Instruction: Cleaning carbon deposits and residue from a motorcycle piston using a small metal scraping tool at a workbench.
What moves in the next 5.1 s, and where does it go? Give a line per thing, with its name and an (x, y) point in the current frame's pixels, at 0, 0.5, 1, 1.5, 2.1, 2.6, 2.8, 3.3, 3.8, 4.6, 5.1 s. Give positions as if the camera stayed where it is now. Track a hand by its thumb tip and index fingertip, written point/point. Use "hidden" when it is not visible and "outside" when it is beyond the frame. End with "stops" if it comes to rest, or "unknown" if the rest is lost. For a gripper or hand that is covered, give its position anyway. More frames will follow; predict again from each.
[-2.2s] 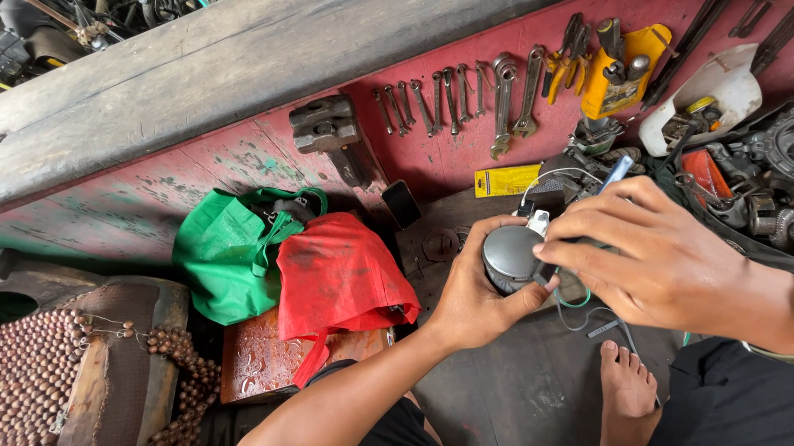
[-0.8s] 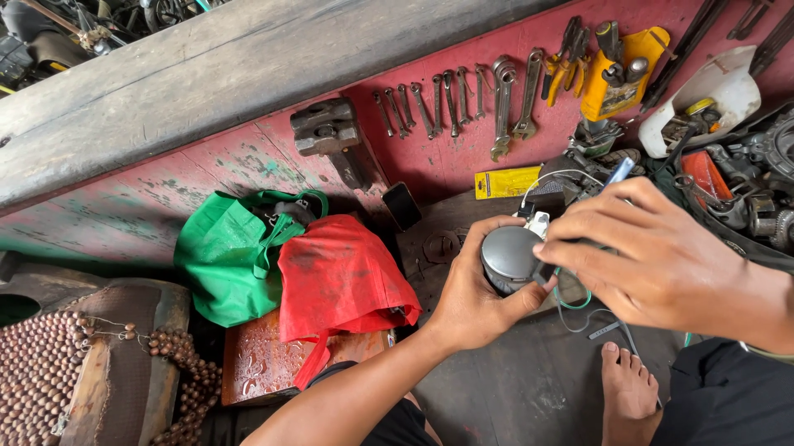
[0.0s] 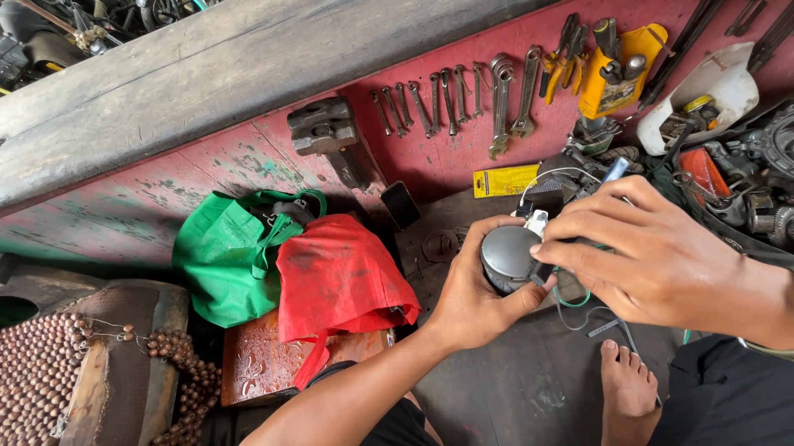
right hand: (565, 260)/(542, 255) (566, 247)/(548, 242) (563, 263)/(543, 257) (565, 248)/(547, 242) (564, 265)/(543, 260) (564, 249)/(548, 240) (561, 265)/(540, 260) (563, 251)/(546, 243) (560, 265)/(542, 257) (559, 268)/(539, 260) (565, 247)/(546, 239)

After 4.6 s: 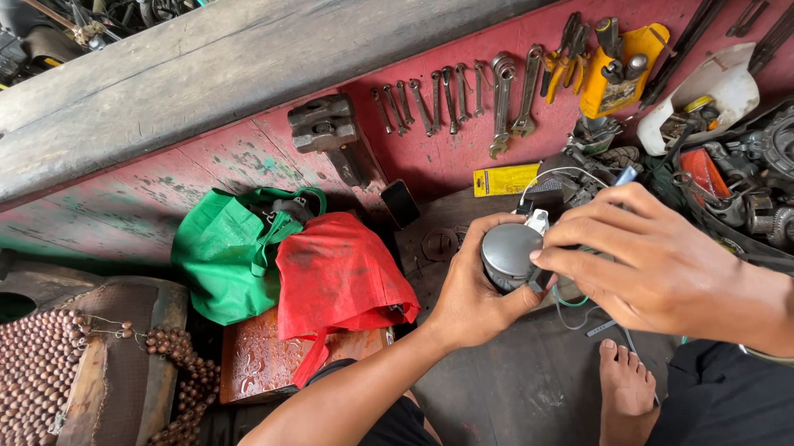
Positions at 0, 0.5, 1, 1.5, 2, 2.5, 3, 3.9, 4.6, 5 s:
blue metal scraper blade: (584, 227) (588, 212) (593, 218) (590, 220) (589, 212) (592, 224) (589, 210) (596, 219) stops
right hand: (561, 268)/(541, 259) (567, 246)/(548, 238) (570, 260)/(550, 251) (566, 260)/(548, 252) (566, 247)/(550, 237) (567, 266)/(544, 254) (567, 249)/(546, 235) (566, 262)/(547, 249) (569, 260)/(549, 248) (568, 267)/(547, 252)

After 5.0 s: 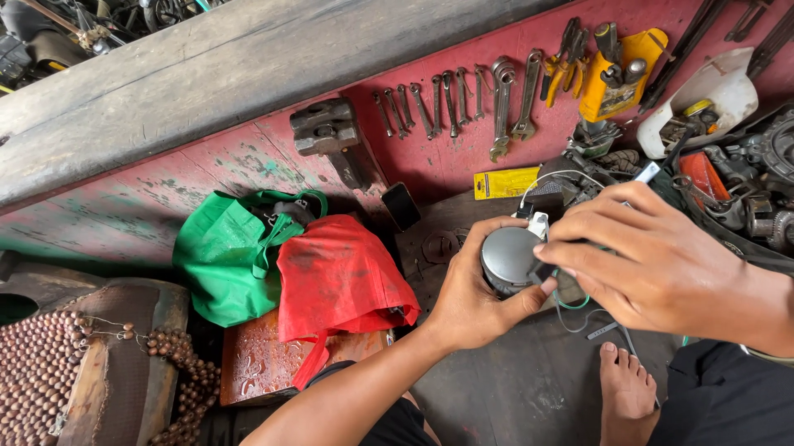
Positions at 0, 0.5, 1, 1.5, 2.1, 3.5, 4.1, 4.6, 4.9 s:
grey metal piston: (512, 259) (516, 257) (517, 254) (519, 256) (522, 262) (526, 268) stops
blue metal scraper blade: (594, 222) (597, 215) (604, 219) (615, 209) (614, 214) (613, 222) (618, 216) (611, 229) (610, 230)
left hand: (551, 287)/(525, 227) (551, 286)/(524, 222) (556, 286)/(528, 215) (551, 287)/(520, 213) (556, 292)/(531, 226) (558, 297)/(536, 233) stops
right hand: (564, 268)/(544, 254) (566, 253)/(545, 240) (573, 257)/(541, 244) (575, 242)/(557, 219) (571, 252)/(554, 229) (569, 262)/(552, 242) (570, 253)/(556, 234) (564, 272)/(547, 253) (564, 271)/(548, 254)

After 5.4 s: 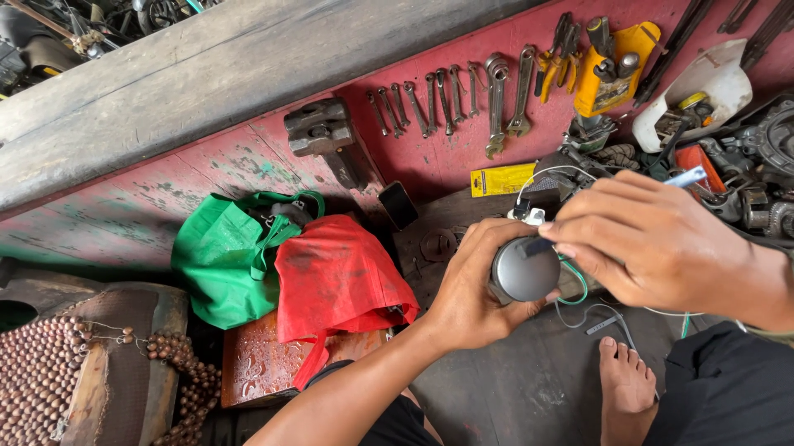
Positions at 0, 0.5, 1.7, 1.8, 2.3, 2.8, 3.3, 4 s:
blue metal scraper blade: (613, 211) (605, 225) (612, 211) (605, 225) (604, 227) (611, 211) (602, 225) (601, 215)
right hand: (565, 250)/(549, 229) (558, 269)/(543, 250) (563, 248)/(547, 228) (555, 267)/(542, 249) (550, 270)/(538, 250) (560, 246)/(545, 228) (546, 270)/(535, 249) (551, 260)/(538, 245)

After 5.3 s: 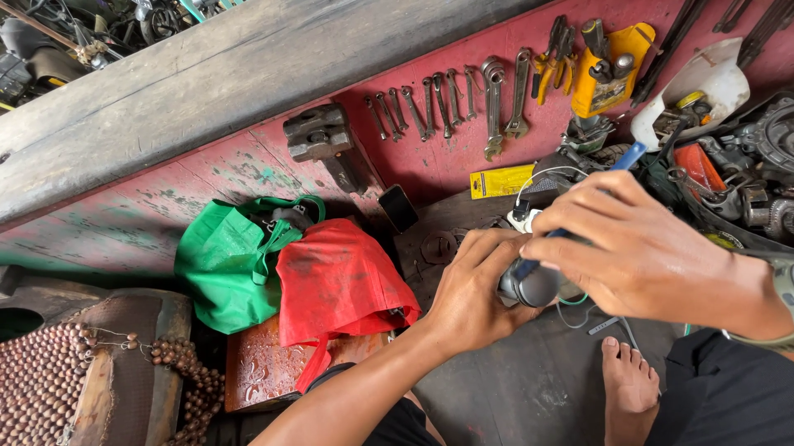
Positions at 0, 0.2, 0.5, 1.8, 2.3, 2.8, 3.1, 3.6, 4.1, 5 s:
blue metal scraper blade: (579, 211) (578, 210) (577, 208) (566, 219) (570, 208) (564, 221) (565, 221) (568, 215) (562, 222) (570, 210)
left hand: (549, 301)/(537, 246) (552, 302)/(536, 241) (560, 313)/(535, 246) (549, 305)/(530, 246) (550, 306)/(528, 239) (556, 311)/(527, 241) stops
right hand: (548, 256)/(532, 251) (551, 255)/(534, 257) (558, 245)/(535, 250) (556, 259)/(530, 260) (571, 242)/(537, 247) (555, 261)/(533, 264) (556, 260)/(533, 265) (568, 246)/(536, 252) (562, 261)/(534, 267) (574, 241)/(538, 248)

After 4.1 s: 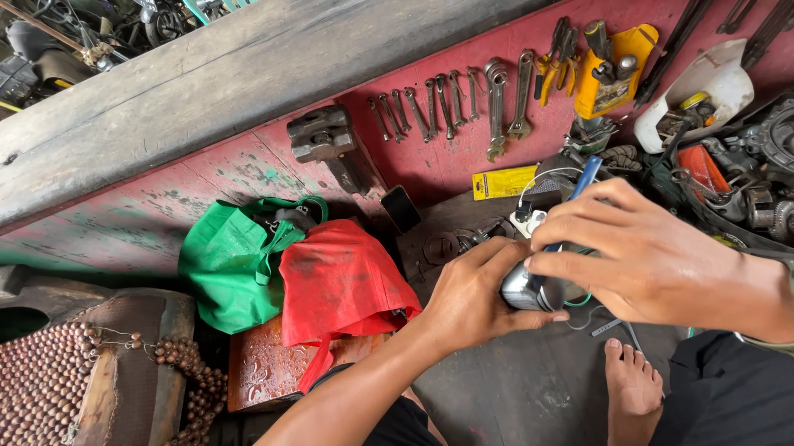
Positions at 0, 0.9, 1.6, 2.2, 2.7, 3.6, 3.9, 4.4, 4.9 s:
right hand: (564, 262)/(536, 268) (576, 242)/(540, 249) (580, 245)/(541, 252) (558, 266)/(536, 271) (573, 243)/(542, 246) (560, 263)/(536, 266) (573, 251)/(541, 249) (559, 266)/(536, 263) (558, 270)/(536, 261)

